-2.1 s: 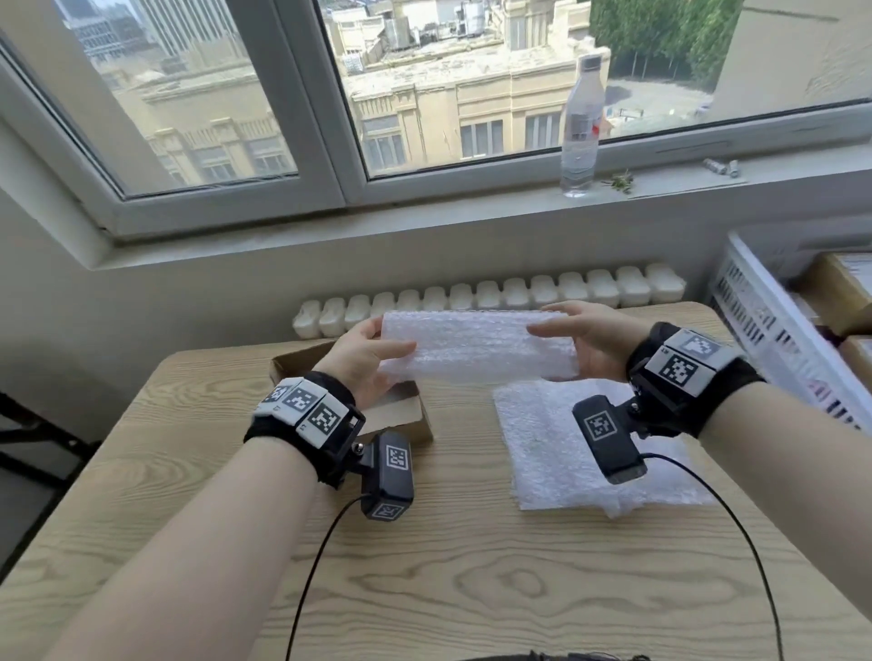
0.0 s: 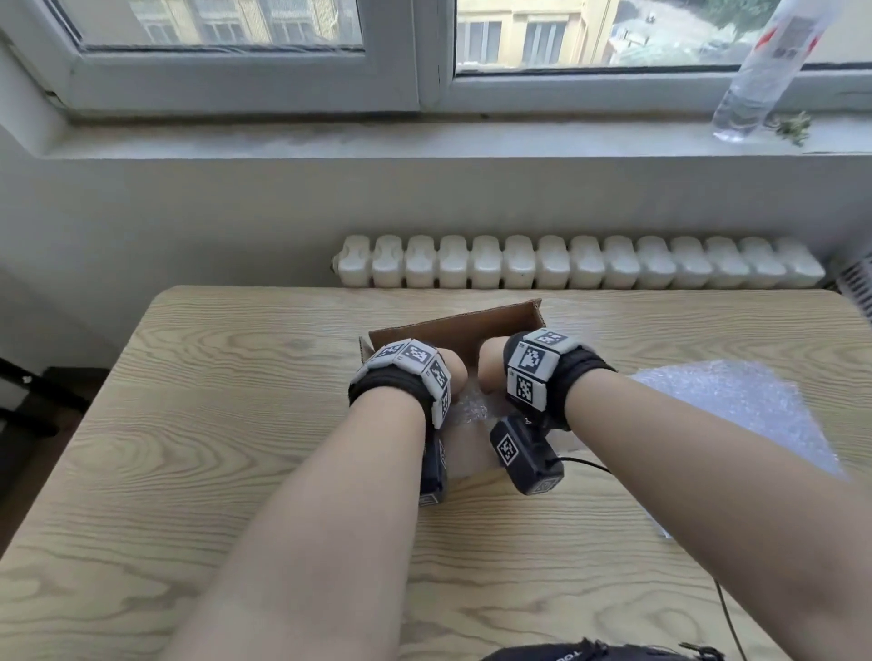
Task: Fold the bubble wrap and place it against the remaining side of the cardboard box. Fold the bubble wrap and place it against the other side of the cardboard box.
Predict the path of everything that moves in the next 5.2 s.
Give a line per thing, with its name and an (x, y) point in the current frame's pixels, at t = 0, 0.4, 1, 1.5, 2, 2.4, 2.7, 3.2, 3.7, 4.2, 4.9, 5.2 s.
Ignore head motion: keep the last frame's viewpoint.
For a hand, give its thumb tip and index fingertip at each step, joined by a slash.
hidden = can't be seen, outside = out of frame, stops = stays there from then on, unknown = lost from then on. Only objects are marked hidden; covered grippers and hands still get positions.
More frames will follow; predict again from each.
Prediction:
bubble wrap sheet: (743, 409) (743, 409) (743, 409) (743, 409) (743, 409) (743, 409) (738, 451) (798, 416) (855, 402) (834, 441) outside (850, 327)

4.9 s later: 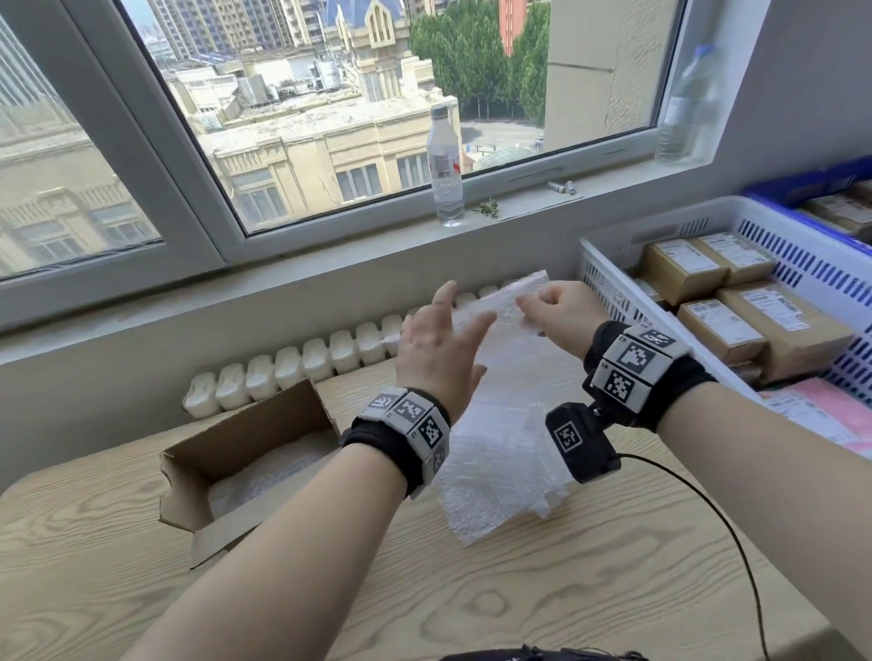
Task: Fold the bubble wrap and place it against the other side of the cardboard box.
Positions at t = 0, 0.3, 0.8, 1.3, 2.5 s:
bubble wrap sheet: (511, 371) (484, 327) (484, 353) (481, 372) (430, 355)
left hand: (481, 361)/(489, 305) (411, 312)/(408, 292) (372, 298)/(388, 298) (435, 344)/(437, 333) (332, 307)/(370, 341)
right hand: (516, 291)/(532, 319) (520, 298)/(521, 277) (550, 287)/(517, 297) (511, 286)/(491, 282) (515, 335)/(466, 331)

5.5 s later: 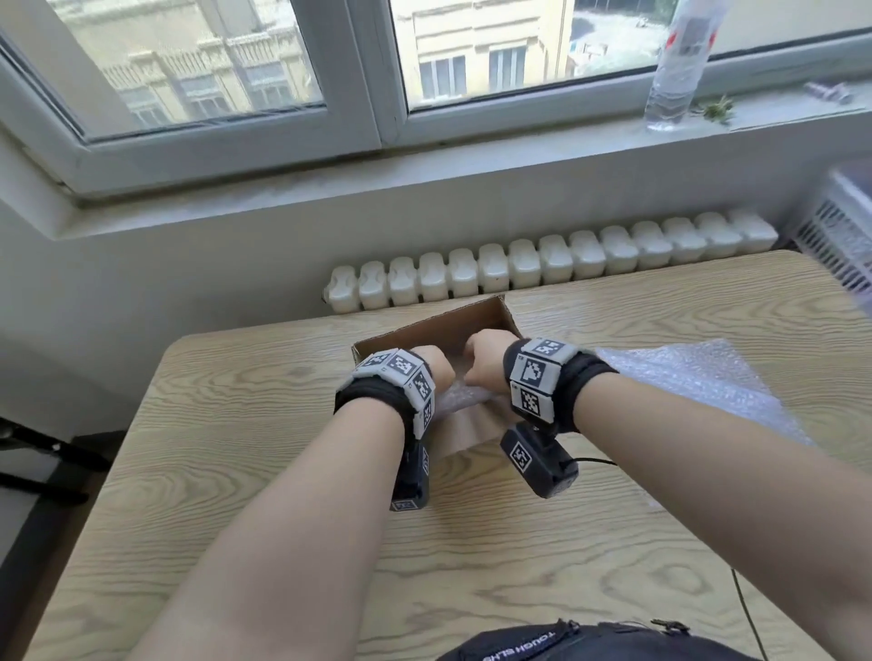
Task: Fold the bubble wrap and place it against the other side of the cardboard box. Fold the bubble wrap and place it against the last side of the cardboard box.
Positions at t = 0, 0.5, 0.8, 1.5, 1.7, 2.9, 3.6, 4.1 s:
bubble wrap sheet: (674, 375) (674, 375) (690, 422) (704, 403) (748, 380) (745, 296) (664, 285) (473, 330)
left hand: (439, 372)/(430, 374) (593, 368)/(615, 375) (655, 391)/(661, 398) (652, 373)/(619, 338) (700, 375)/(671, 306) (680, 287)/(673, 274) (602, 303)/(594, 301) (408, 356)/(394, 326)
right hand: (467, 369)/(471, 359) (685, 392)/(672, 397) (760, 420)/(758, 385) (780, 359)/(765, 346) (809, 324)/(811, 310) (845, 304)/(837, 284) (783, 238)/(750, 254) (552, 300)/(540, 280)

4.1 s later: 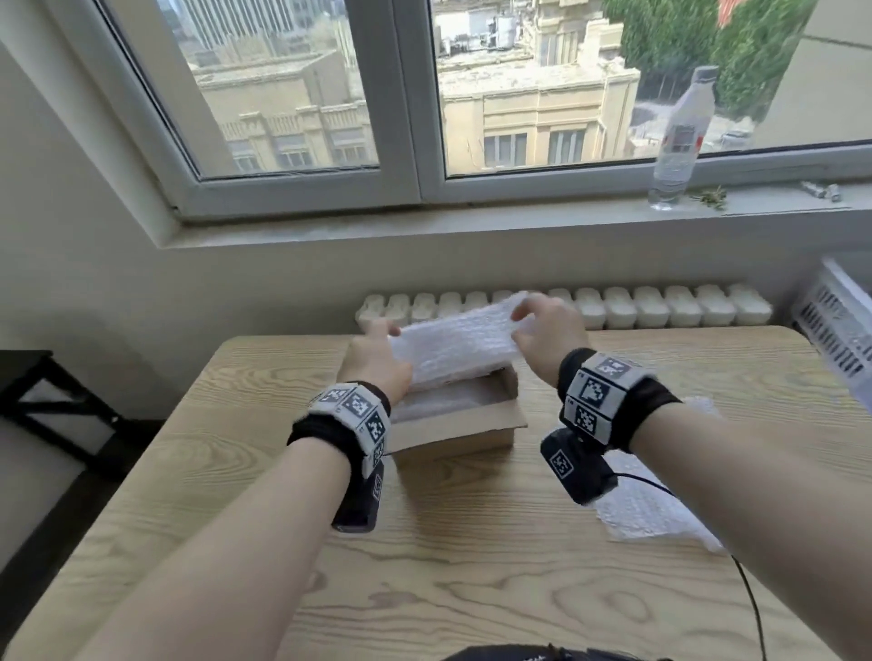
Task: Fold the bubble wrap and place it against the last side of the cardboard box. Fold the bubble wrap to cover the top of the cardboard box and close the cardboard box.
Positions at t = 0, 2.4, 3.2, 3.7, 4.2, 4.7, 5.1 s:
bubble wrap sheet: (456, 343) (445, 395) (482, 395) stops
bubble wrap sheet: (654, 502) (654, 502) (654, 502) (682, 451) (759, 365) (728, 371) (742, 367)
left hand: (401, 355)/(396, 333) (429, 384)/(421, 388) (626, 442)/(628, 453) (639, 453)/(613, 419) (689, 318)/(680, 291) (685, 287)/(677, 290) (661, 345)/(626, 298)
right hand: (519, 326)/(513, 310) (444, 383)/(460, 381) (680, 531)/(674, 515) (736, 450)/(711, 442) (774, 340)/(780, 304) (778, 357)/(760, 340) (813, 331)/(773, 329)

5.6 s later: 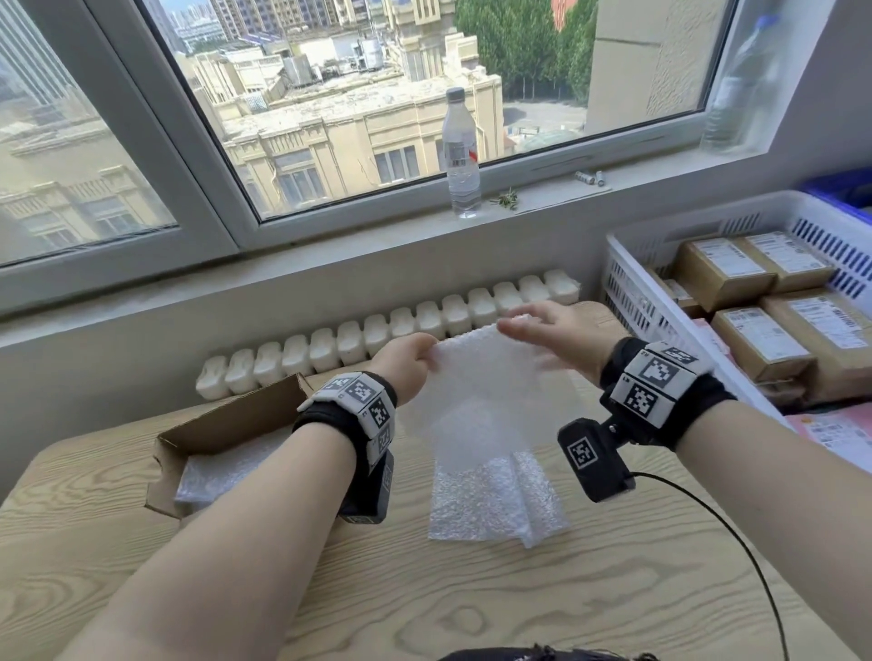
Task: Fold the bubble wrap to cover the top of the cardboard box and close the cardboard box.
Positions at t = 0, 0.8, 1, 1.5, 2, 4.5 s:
bubble wrap sheet: (484, 393) (474, 368) (474, 373) (428, 369) (242, 408) (216, 461)
left hand: (418, 359)/(438, 356) (416, 367)/(416, 354) (408, 368)/(407, 352) (371, 377)/(349, 359) (201, 429)/(220, 407) (256, 479)/(258, 464)
right hand: (494, 330)/(505, 326) (519, 358)/(521, 336) (530, 355)/(528, 338) (494, 337)/(484, 322) (327, 369)/(312, 365) (284, 489)/(299, 437)

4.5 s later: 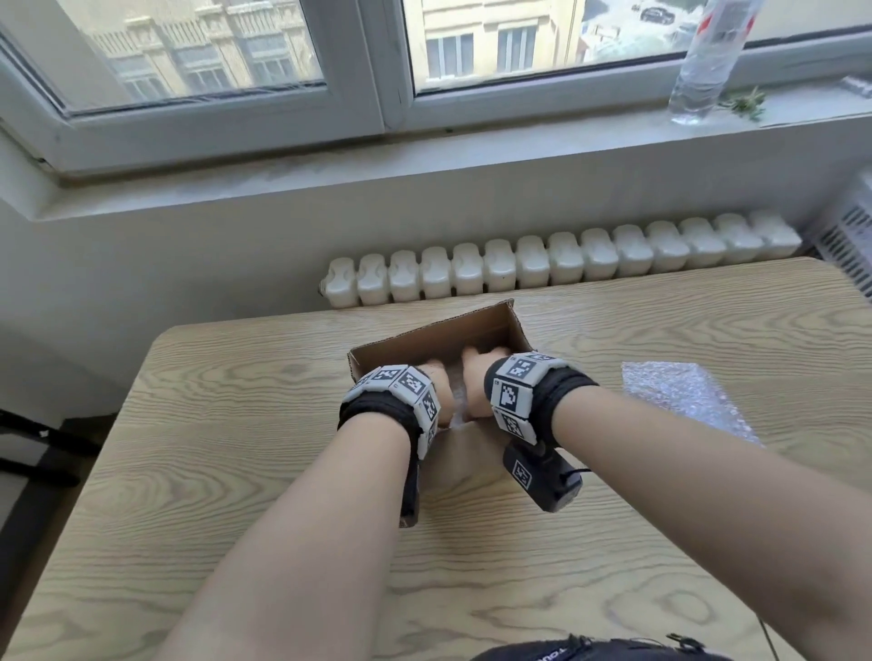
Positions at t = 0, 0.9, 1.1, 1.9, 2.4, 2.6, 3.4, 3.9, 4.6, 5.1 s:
bubble wrap sheet: (458, 402) (658, 486) (658, 486) (658, 486) (658, 486) (658, 486) (658, 486) (658, 486) (658, 486) hidden
bubble wrap sheet: (681, 395) (681, 395) (681, 395) (718, 335) (698, 315) (694, 348) (675, 318) (670, 336) (532, 309) (480, 366)
left hand: (441, 415)/(432, 395) (661, 430)/(666, 431) (684, 446)/(682, 444) (715, 344)/(596, 303) (647, 337)/(665, 326) (640, 308)/(646, 308) (682, 343)/(647, 279) (667, 358)/(627, 326) (479, 344)/(440, 293) (434, 415)/(444, 387)
right hand: (471, 430)/(475, 371) (723, 523)/(709, 510) (739, 532)/(701, 484) outside (868, 324)/outside outside (841, 314)/(858, 265) (819, 351)/(807, 311) (663, 294)/(668, 250) (527, 365)/(527, 343)

